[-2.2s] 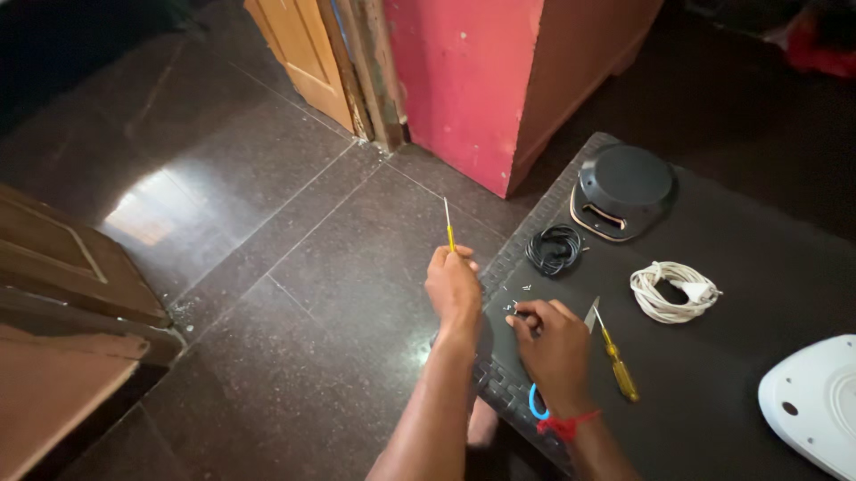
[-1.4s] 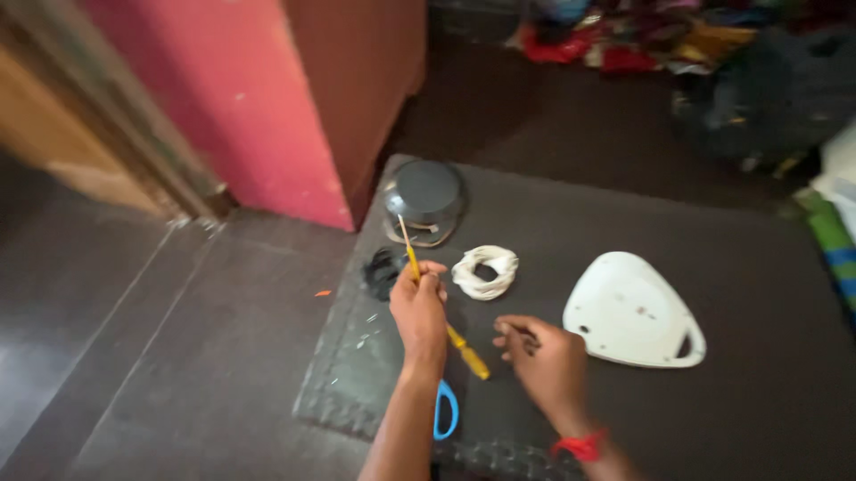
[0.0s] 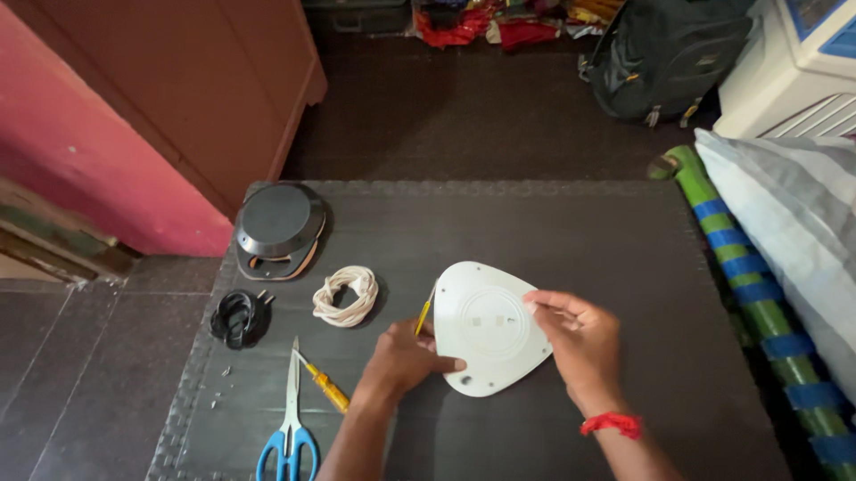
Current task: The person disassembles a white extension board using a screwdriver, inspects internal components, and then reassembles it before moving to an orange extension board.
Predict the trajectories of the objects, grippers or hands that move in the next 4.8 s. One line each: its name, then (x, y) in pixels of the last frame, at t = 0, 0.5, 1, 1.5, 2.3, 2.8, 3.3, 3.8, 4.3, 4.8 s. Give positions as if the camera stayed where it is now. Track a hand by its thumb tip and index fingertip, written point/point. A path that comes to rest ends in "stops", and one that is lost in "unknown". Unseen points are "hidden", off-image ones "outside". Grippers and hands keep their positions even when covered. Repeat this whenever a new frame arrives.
white triangular extension board: (490, 327) (503, 327) (531, 373) (534, 385) (514, 386) (527, 389) (527, 389) (524, 380) (520, 407) (509, 409)
thin yellow screwdriver: (424, 314) (419, 293) (459, 305) (462, 310) (434, 301) (313, 297) (354, 322) (388, 362) stops
amber tester screwdriver: (322, 381) (322, 381) (322, 381) (322, 381) (322, 381) (314, 393) (427, 333) (579, 317) (535, 304) (506, 320)
left hand: (459, 366)/(439, 344) (453, 308)/(429, 286) (498, 348)/(488, 323) (502, 357)/(494, 327) (451, 307)/(448, 331) (320, 301)/(329, 298) (365, 319)/(364, 324) (509, 347)/(470, 308) (503, 375)/(496, 347) (496, 372)/(486, 342)
right hand: (535, 309)/(530, 298) (557, 293)/(558, 283) (526, 307)/(523, 297) (514, 315)/(510, 309) (513, 316)/(503, 305) (342, 419)/(358, 391) (436, 336)/(438, 324) (611, 297)/(590, 289) (549, 294)/(543, 271) (512, 313)/(505, 290)

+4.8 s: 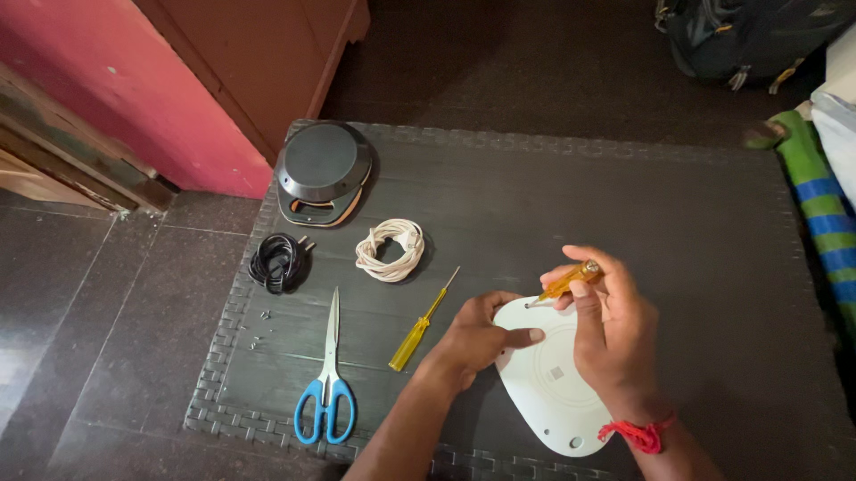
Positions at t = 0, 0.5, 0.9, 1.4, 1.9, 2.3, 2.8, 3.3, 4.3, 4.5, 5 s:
white triangular extension board: (556, 377) (561, 347) (569, 325) (579, 312) (571, 292) (577, 290) (581, 286) (591, 280) (586, 275) (590, 278) (592, 280)
amber tester screwdriver: (564, 283) (548, 283) (546, 291) (615, 282) (610, 284) (581, 281) (574, 289) (551, 309) (554, 308) (559, 305) (550, 313)
left hand: (540, 338)/(527, 307) (546, 330)/(523, 303) (554, 321)/(527, 297) (574, 341)/(549, 305) (522, 294)/(546, 276) (560, 344)/(552, 281) (553, 334)/(545, 282) (550, 327)/(547, 283) (551, 338)/(549, 283) stops
right hand: (575, 276)/(567, 251) (542, 288)/(551, 255) (558, 285)/(550, 268) (646, 259)/(639, 241) (638, 252)/(634, 235) (598, 265)/(595, 244) (593, 276)/(582, 258) (551, 310)/(551, 295) (563, 308)/(549, 271) (559, 310)/(554, 286) (563, 315)/(539, 269)

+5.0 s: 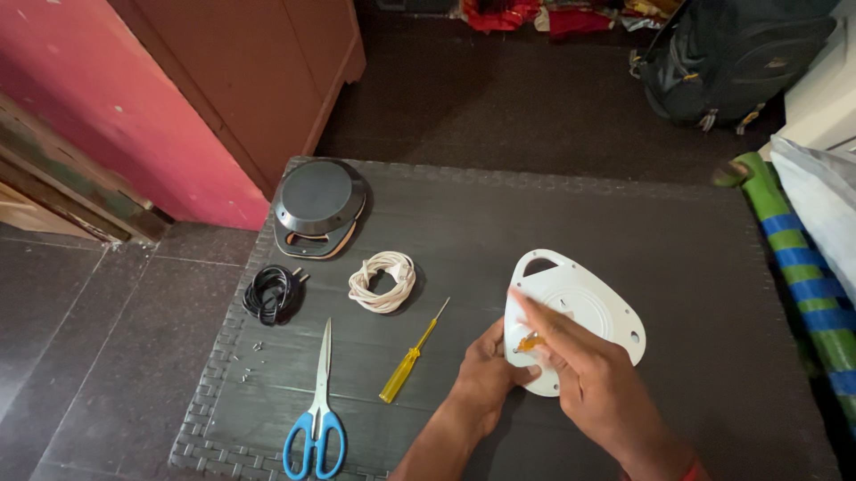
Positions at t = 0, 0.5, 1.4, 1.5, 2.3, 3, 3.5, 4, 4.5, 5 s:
amber tester screwdriver: (530, 343) (547, 333) (551, 330) (548, 332) (541, 341) (544, 338) (535, 343) (528, 344) (555, 336) (537, 345)
right hand: (541, 345)/(517, 301) (560, 334)/(542, 291) (567, 328)/(543, 286) (566, 328)/(543, 288) (552, 341)/(526, 306) (553, 334)/(524, 306) (549, 348)/(514, 327) (524, 352)/(511, 324) (561, 330)/(546, 293) (543, 344)/(523, 314)

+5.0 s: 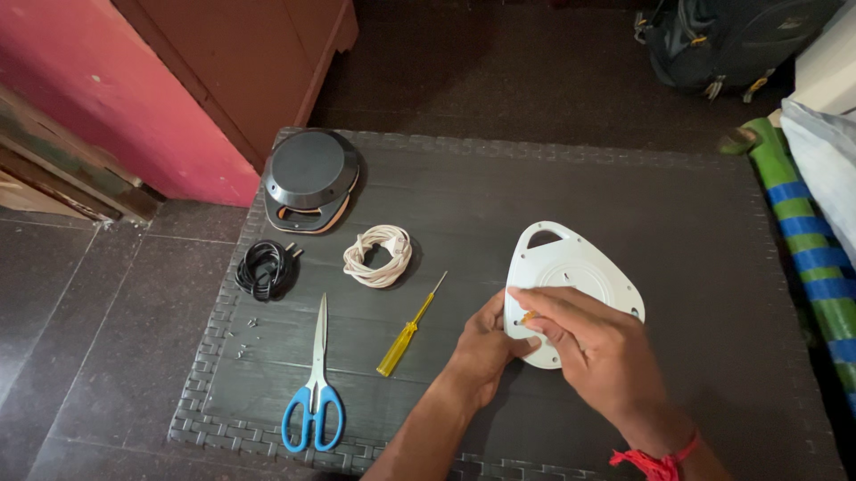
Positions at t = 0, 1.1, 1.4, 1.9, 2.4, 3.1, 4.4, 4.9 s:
amber tester screwdriver: (530, 318) (522, 314) (533, 312) (534, 308) (541, 310) (538, 300) (532, 304) (561, 308)
right hand: (536, 316)/(516, 287) (528, 327)/(520, 299) (529, 322)/(521, 300) (534, 321)/(514, 281) (519, 310)/(552, 310) (544, 311)/(543, 291) (519, 313)/(528, 291) (555, 304)/(579, 289)

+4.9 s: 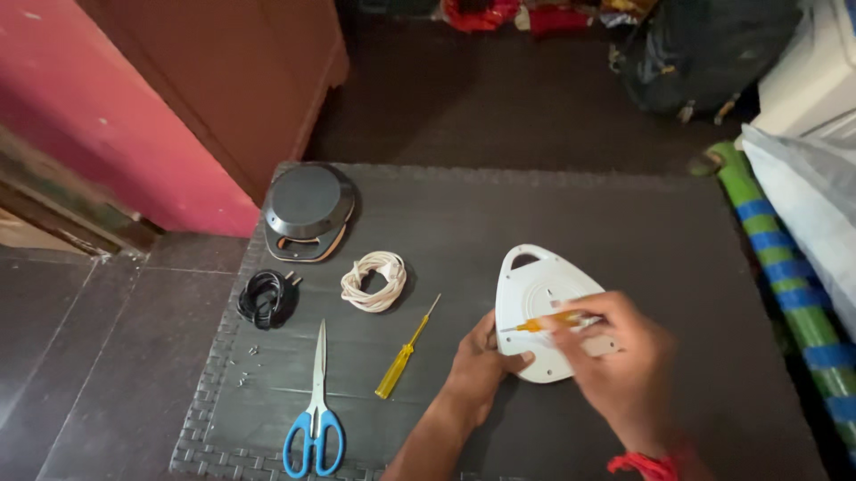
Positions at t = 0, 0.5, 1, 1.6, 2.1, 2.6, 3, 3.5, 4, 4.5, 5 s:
white triangular extension board: (551, 310) (539, 315) (530, 280) (533, 281) (529, 258) (535, 247) (520, 243) (482, 243) (382, 238) (381, 264) (381, 264)
amber tester screwdriver: (546, 322) (608, 351) (616, 371) stops
left hand: (531, 357)/(525, 305) (511, 343)/(462, 296) (495, 316)/(474, 280) (508, 330)/(494, 298) (485, 325)/(480, 301) (487, 325)/(486, 310) (476, 326)/(476, 306) (446, 339)/(413, 293) (431, 341)/(404, 306) (419, 342)/(396, 305) (313, 335)/(291, 314)
right hand: (548, 321)/(570, 307) (596, 363)/(612, 348) (599, 340)/(600, 291) (557, 314)/(569, 262) (541, 317)/(545, 274) (520, 316)/(531, 273) (521, 323)/(538, 252) (509, 297)/(504, 252) (440, 290)/(419, 240) (488, 363)/(499, 315) (387, 388)/(386, 346)

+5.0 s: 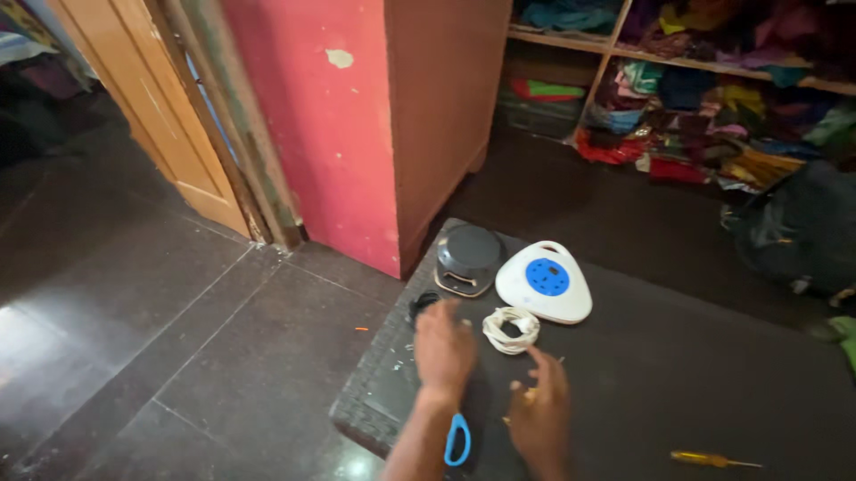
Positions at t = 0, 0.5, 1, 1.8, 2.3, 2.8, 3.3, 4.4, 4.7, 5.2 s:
thin yellow screwdriver: (531, 394) (531, 394) (531, 394) (531, 394) (531, 394) (531, 394) (531, 394) (531, 409) (545, 407) (518, 388)
amber tester screwdriver: (709, 460) hidden hidden hidden hidden hidden (691, 444) hidden hidden hidden
black and orange extension board: (468, 259) (460, 261) (468, 239) (461, 243) (459, 262) stops
left hand: (464, 324)/(454, 302) (456, 312)/(449, 284) (447, 252)/(451, 241) (494, 247)/(484, 225) (455, 292)/(409, 256) (463, 304)/(437, 268) (542, 440)/(526, 374) outside/(524, 434) (516, 468)/(499, 427) (470, 446)/(443, 397)
right hand: (516, 382)/(528, 345) (533, 368)/(552, 335) (540, 362)/(555, 335) (542, 367)/(554, 339) (516, 378)/(523, 352) (524, 378)/(527, 352) (597, 431)/(645, 414) (533, 401)/(559, 405) (529, 409)/(551, 394) (514, 403)/(526, 378)

